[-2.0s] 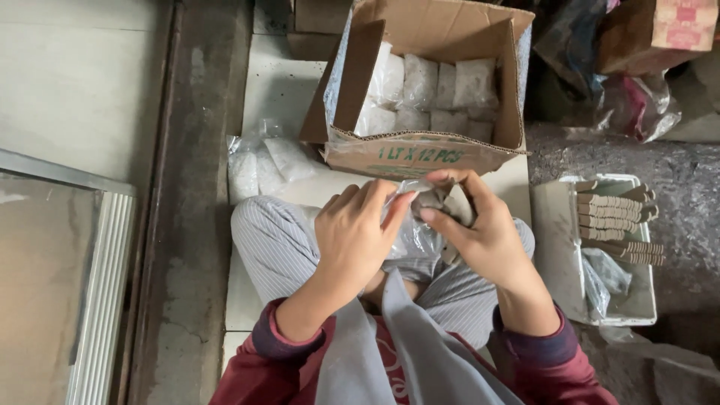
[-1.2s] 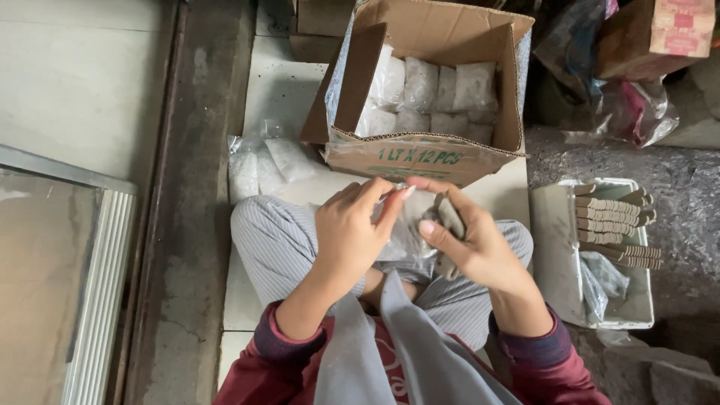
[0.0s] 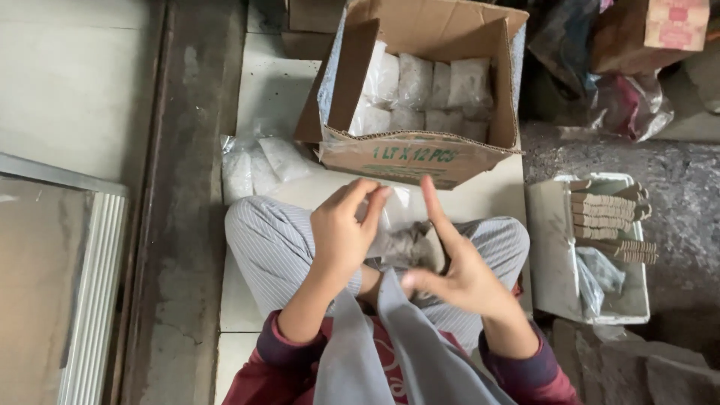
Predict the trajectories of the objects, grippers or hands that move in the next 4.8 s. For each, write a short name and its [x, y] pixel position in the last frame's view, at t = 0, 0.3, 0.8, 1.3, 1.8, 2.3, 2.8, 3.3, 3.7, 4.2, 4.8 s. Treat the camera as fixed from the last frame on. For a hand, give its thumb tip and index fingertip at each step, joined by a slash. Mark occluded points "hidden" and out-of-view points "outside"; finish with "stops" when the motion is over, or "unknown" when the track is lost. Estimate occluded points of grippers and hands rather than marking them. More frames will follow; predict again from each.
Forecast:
clear plastic bag of white granules: [394, 225] [392, 225] [393, 224] [347, 227] [350, 247] [360, 223] [371, 226] [335, 213] [314, 189] [336, 232] [340, 186]
olive-grey wiping cloth: [422, 247] [420, 250] [459, 218] [398, 236] [399, 224] [405, 220] [427, 226] [380, 198] [374, 230] [373, 235] [370, 227]
left hand: [389, 187]/[381, 194] [393, 187]/[384, 196] [369, 190]/[377, 198] [329, 187]/[346, 193] [316, 197]/[342, 207] [314, 176]/[331, 172] [348, 236]/[344, 193] [306, 229]/[345, 157] [281, 212]/[266, 147] [310, 242]/[321, 191] [334, 184]/[358, 177]
right hand: [399, 277]/[425, 181] [394, 260]/[413, 187] [482, 207]/[490, 165] [397, 306]/[364, 275] [395, 253]/[382, 202] [420, 186]/[407, 176] [442, 239]/[426, 233] [363, 246]/[344, 192] [348, 286]/[332, 248] [379, 193]/[362, 152] [370, 243]/[365, 198]

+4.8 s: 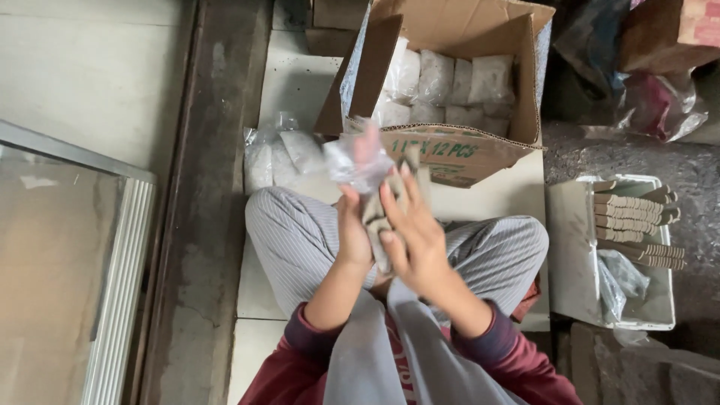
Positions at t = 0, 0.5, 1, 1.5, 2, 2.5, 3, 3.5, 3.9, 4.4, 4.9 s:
clear plastic bag of white granules: [360, 174] [374, 209] [369, 199] [375, 188] [382, 222] [403, 201] [381, 187] [326, 177] [306, 176] [273, 167] [262, 160]
olive-grey wiping cloth: [388, 214] [401, 238] [420, 242] [381, 233] [402, 230] [422, 235] [432, 220] [388, 208] [380, 193] [331, 236] [309, 201]
left hand: [354, 173]/[377, 168] [328, 189]/[348, 149] [328, 167]/[324, 147] [342, 184]/[372, 137] [357, 229]/[363, 175] [361, 197]/[375, 169] [384, 194]/[351, 172] [320, 170]/[287, 155] [298, 169]/[259, 164] [273, 163]/[252, 167] [262, 162]/[244, 163]
right hand: [388, 230]/[385, 186] [424, 208]/[395, 208] [414, 262]/[415, 243] [393, 261]/[379, 203] [424, 182]/[418, 145] [421, 226]/[442, 190] [446, 205]/[445, 190] [381, 189]/[381, 202] [363, 191]/[369, 188] [311, 218]/[318, 231] [282, 177]/[285, 171]

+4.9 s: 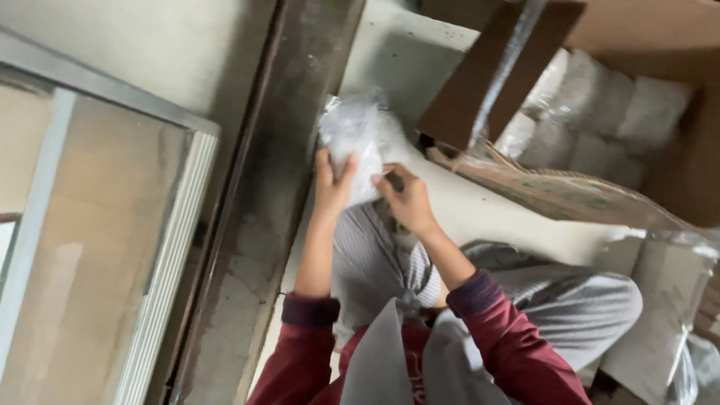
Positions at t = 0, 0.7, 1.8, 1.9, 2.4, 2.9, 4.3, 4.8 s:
clear plastic bag of white granules: [354, 152] [342, 137] [359, 135] stops
clear plastic bag of white granules: [594, 158] [594, 158] [594, 158] [594, 158] [594, 158] [597, 156] [536, 303] [522, 269]
olive-grey wiping cloth: [397, 214] [391, 149] [629, 253] [620, 258] [606, 257] [612, 251] outside [501, 325]
open cardboard box with green print: [587, 118] [587, 118] [593, 130] [591, 130] [563, 130] [574, 126] [580, 118] [580, 118]
left hand: [353, 153]/[327, 144] [380, 125]/[365, 97] [591, 223]/[596, 209] [598, 223]/[595, 219] [611, 179]/[609, 165] [593, 174]/[609, 156] [493, 268]/[563, 272] [465, 232]/[512, 246]
right hand: [374, 178]/[377, 170] [381, 152]/[396, 136] [624, 244]/[644, 229] [611, 252]/[641, 232] [607, 240]/[621, 234] [606, 237]/[633, 226] outside/[646, 382] [477, 338]/[466, 305]

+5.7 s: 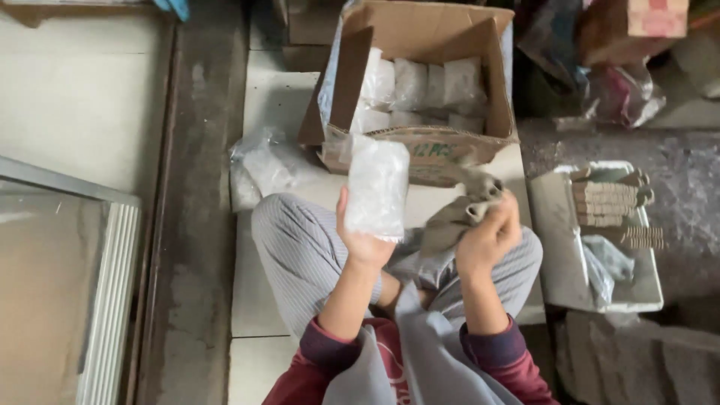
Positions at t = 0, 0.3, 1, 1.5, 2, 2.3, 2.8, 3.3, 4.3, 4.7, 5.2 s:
clear plastic bag of white granules: [377, 189] [399, 179] [422, 198] [400, 201] [409, 209] [425, 210] [419, 201] [418, 215] [429, 221] [433, 200] [408, 219]
olive-grey wiping cloth: [464, 210] [380, 198] [452, 172] [426, 182] [417, 189] [454, 193] [483, 202] [464, 208] [484, 183] [519, 197] [442, 193]
left hand: [338, 187]/[367, 162] [414, 186]/[395, 166] [408, 206]/[407, 193] [395, 198]/[398, 189] [409, 199]/[415, 195] [433, 207]/[425, 207] [419, 197]/[413, 202] [418, 198]/[416, 202] [434, 241]/[424, 236] [418, 226]/[410, 219] [417, 213]/[417, 220]
right hand: [494, 204]/[475, 204] [383, 202]/[374, 170] [462, 181]/[451, 188] [452, 194]/[440, 170] [408, 211]/[421, 198] [460, 191]/[449, 214] [470, 208]/[525, 162] [434, 204]/[447, 180] [453, 194]/[438, 203] [495, 202]/[543, 159] [428, 213]/[423, 192]

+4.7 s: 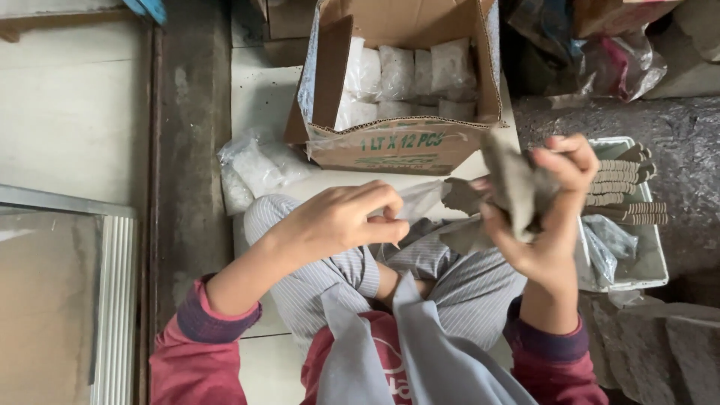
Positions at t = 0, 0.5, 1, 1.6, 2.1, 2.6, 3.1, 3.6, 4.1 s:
clear plastic bag of white granules: [416, 202] [391, 225] [379, 227] [386, 223] [399, 210] [401, 213] [399, 230] [403, 238] [396, 235]
olive-grey wiping cloth: [504, 197] [422, 197] [426, 206] [421, 219] [433, 210] [421, 235] [426, 217] [434, 236] [429, 242]
left hand: [402, 232]/[392, 224] [400, 218]/[400, 225] [405, 217]/[401, 212] [409, 203]/[399, 204] [398, 204]/[402, 190] [400, 186]/[400, 193] [402, 192]/[404, 188] [407, 197]/[404, 207] [393, 191]/[396, 205]
right hand: [481, 203]/[526, 157] [410, 219]/[402, 197] [400, 221]/[395, 205] [390, 230]/[401, 213] [404, 209]/[409, 196] [400, 219]/[419, 211] [409, 218]/[413, 197] [416, 230]/[417, 239] [411, 284]/[405, 235]

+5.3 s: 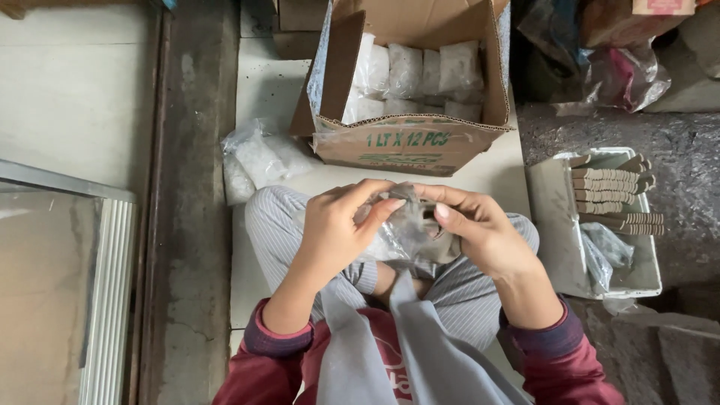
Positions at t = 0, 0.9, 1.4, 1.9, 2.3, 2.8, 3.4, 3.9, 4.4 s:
clear plastic bag of white granules: [396, 231] [387, 239] [388, 244] [403, 251] [385, 253] [366, 214] [350, 232] [363, 220] [394, 177]
olive-grey wiping cloth: [433, 231] [430, 242] [420, 234] [428, 251] [482, 235] [388, 209] [369, 209] [395, 195] [452, 187]
left hand: [398, 202]/[396, 191] [399, 198]/[399, 203] [403, 207]/[402, 208] [423, 212]/[416, 220] [386, 204]/[397, 213] [340, 165]/[353, 166] [331, 175]/[353, 195] [334, 155]/[354, 173] [387, 211]/[352, 183]
right hand: [433, 215]/[412, 201] [407, 273]/[403, 246] [409, 261]/[401, 214] [415, 263]/[414, 268] [521, 230]/[512, 214] [384, 262]/[370, 213] [368, 229]/[352, 198] [394, 209]/[395, 173] [449, 194]/[469, 181]

